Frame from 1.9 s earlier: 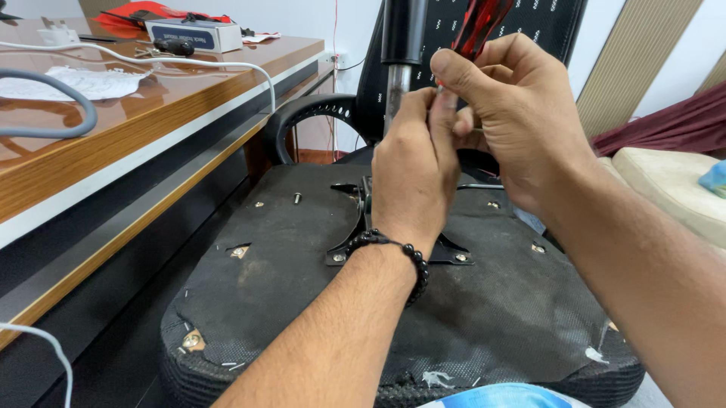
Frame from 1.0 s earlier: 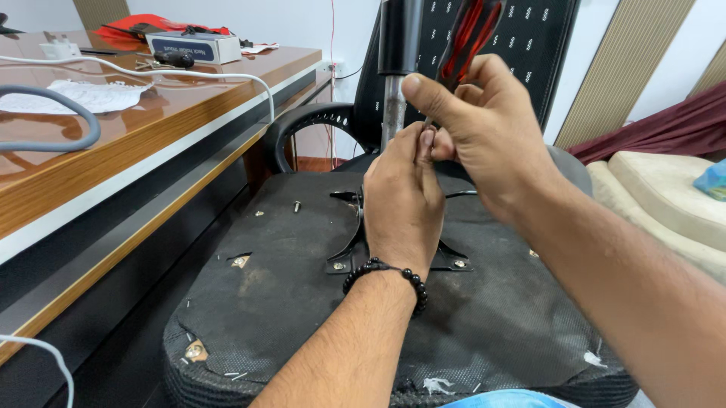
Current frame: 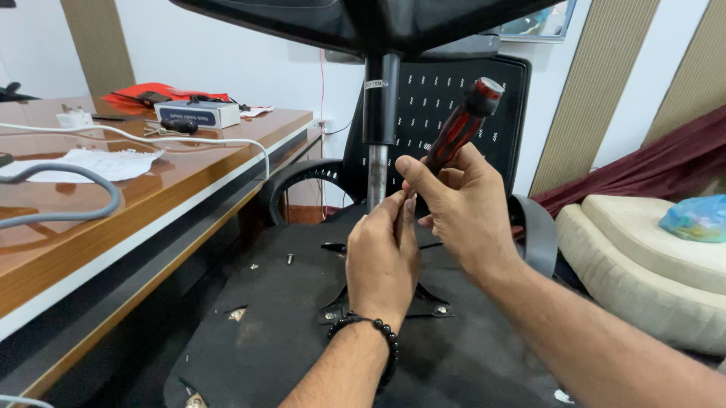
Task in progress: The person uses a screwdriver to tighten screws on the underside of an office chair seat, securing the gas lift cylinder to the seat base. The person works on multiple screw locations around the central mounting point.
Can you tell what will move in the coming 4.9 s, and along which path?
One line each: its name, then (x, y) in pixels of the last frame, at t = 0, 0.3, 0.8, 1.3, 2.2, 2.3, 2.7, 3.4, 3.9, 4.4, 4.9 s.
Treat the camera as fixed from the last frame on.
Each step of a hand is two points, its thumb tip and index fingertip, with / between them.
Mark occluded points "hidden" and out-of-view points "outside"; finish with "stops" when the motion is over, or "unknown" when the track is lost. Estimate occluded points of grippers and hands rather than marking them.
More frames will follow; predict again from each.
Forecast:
red and black screwdriver: (436, 161) (427, 168) (408, 166) (402, 154) (399, 165) (394, 164) (413, 163) (426, 189) (414, 192) (399, 159) (408, 155)
left hand: (409, 203)/(409, 195) (405, 204)/(408, 203) (398, 206)/(402, 202) (395, 201)/(396, 193) (397, 204)/(398, 191) (397, 207)/(393, 188) (403, 208)/(402, 202) (409, 214)/(404, 208) (419, 223)/(414, 233) (403, 207)/(400, 217) (401, 209)/(395, 202)
right hand: (404, 164)/(417, 168) (415, 185)/(408, 170) (423, 161)/(398, 139) (389, 159)/(408, 164) (424, 128)/(390, 135) (408, 138)/(384, 144) (397, 174)/(389, 150) (416, 206)/(407, 174) (396, 215)/(403, 187) (381, 176)/(380, 172) (410, 160)/(396, 162)

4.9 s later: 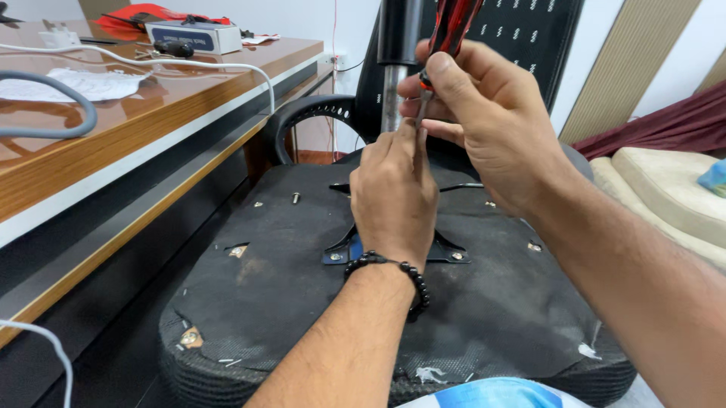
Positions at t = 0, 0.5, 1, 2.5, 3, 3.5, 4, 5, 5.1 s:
red and black screwdriver: (436, 63) (444, 60) (418, 54) (428, 59) (450, 63) (442, 65) (432, 67) stops
left hand: (421, 137)/(415, 129) (426, 142)/(411, 148) (418, 140)/(410, 148) (452, 43)/(451, 81) (462, 78)/(456, 108) (451, 85)/(452, 117) (446, 93)/(449, 121) (450, 89)/(448, 111) (450, 92)/(451, 119)
right hand: (439, 63)/(419, 71) (414, 63)/(446, 70) (399, 61)/(396, 62) unknown

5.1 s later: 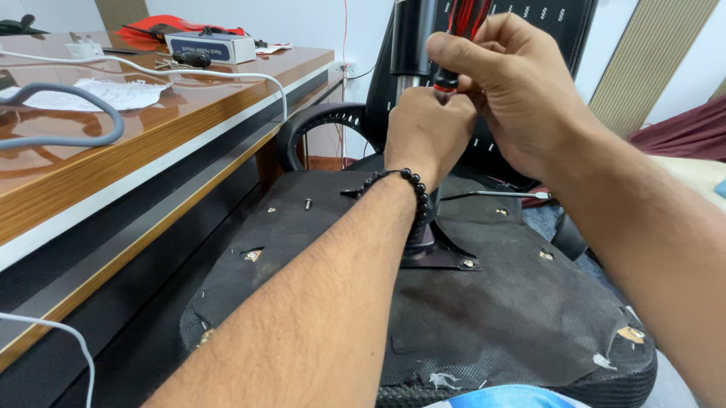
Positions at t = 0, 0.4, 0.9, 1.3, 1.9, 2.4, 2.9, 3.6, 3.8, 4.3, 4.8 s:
left hand: (462, 101)/(463, 127) (465, 95)/(464, 132) (462, 96)/(463, 128) (464, 100)/(477, 111) (461, 92)/(462, 124) (461, 92)/(462, 127) (465, 91)/(467, 117) (460, 87)/(454, 126) (468, 93)/(462, 131) (462, 90)/(457, 125) (472, 95)/(458, 123)
right hand: (441, 37)/(453, 37) (432, 36)/(444, 44) (439, 41)/(442, 43) (452, 34)/(449, 26) (447, 38)/(441, 34) (447, 48)/(439, 32) (448, 47)/(446, 35) (444, 59)/(444, 43) (431, 56)/(461, 40) (450, 48)/(446, 34) (458, 64)/(443, 45)

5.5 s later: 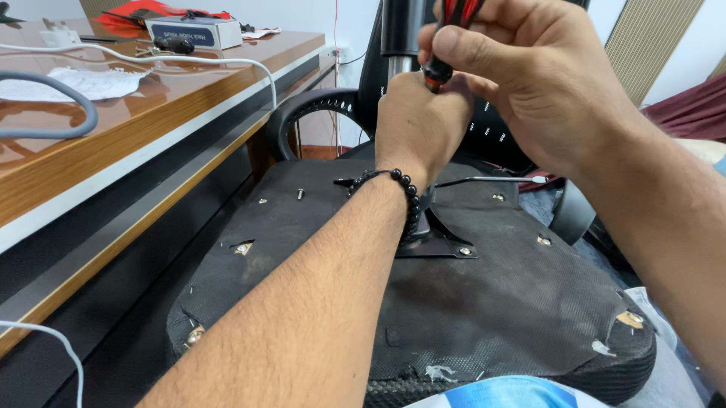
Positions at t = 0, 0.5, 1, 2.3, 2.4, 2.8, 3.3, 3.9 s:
red and black screwdriver: (438, 70) (437, 68) (441, 73) (440, 72) (440, 70) (450, 76) (453, 74) (446, 72)
left hand: (461, 93)/(471, 108) (461, 89)/(475, 105) (469, 71)/(462, 121) (465, 78)/(463, 115) (459, 81)/(461, 118) (471, 89)/(464, 116) (479, 77)/(469, 113) (459, 91)/(455, 125)
right hand: (451, 44)/(446, 31) (457, 31)/(447, 16) (436, 32)/(432, 13) (419, 30)/(434, 17) (436, 33)/(434, 8) (426, 26)/(452, 22) (422, 25)/(442, 34) outside

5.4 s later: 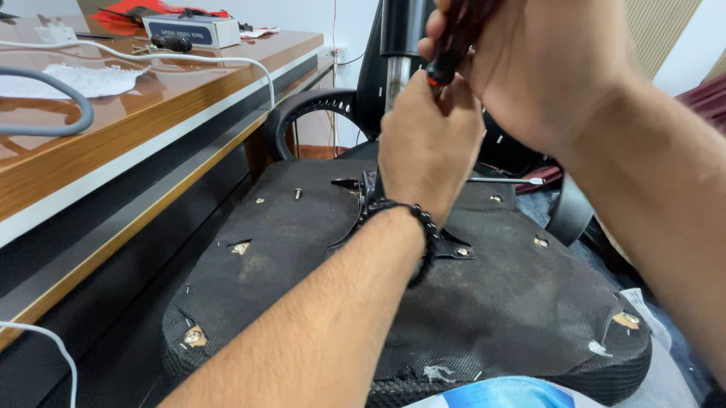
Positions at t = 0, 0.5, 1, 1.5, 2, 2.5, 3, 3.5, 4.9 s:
red and black screwdriver: (442, 66) (451, 72) (448, 72) (410, 73) (441, 67) (427, 42) (459, 61) (444, 58) (426, 60)
left hand: (463, 76)/(455, 104) (460, 91)/(455, 127) (460, 100)/(438, 117) (432, 89)/(425, 124) (437, 106)/(432, 123) (423, 105)/(423, 107) (438, 116)/(435, 120) (440, 113)/(437, 122) (438, 107)/(422, 128)
right hand: outside outside/(467, 1) outside/(458, 4) outside/(391, 13) outside outside outside outside outside

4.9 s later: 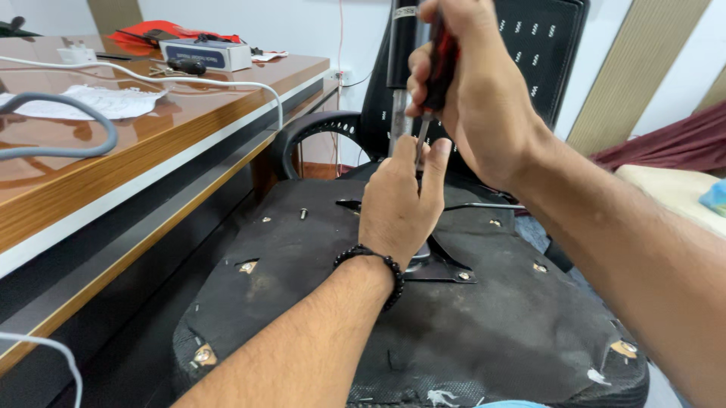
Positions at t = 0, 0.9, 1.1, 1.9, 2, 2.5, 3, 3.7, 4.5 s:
red and black screwdriver: (433, 100) (451, 97) (455, 95) (442, 106) (434, 105) (460, 111) (468, 108) (432, 102) (443, 86)
left hand: (443, 141)/(427, 158) (440, 145)/(430, 170) (443, 145)/(432, 160) (438, 146)/(427, 170) (437, 145)/(429, 171) (446, 151)/(429, 172) (453, 156)/(424, 177) (452, 119)/(433, 120) (473, 127)/(437, 120)
right hand: (443, 3)/(430, 20) outside/(451, 25) outside/(470, 6) (452, 72)/(445, 58) (446, 70)/(439, 56) (449, 58)/(460, 66) (470, 21)/(473, 53) outside/(433, 43) (441, 10)/(440, 33)

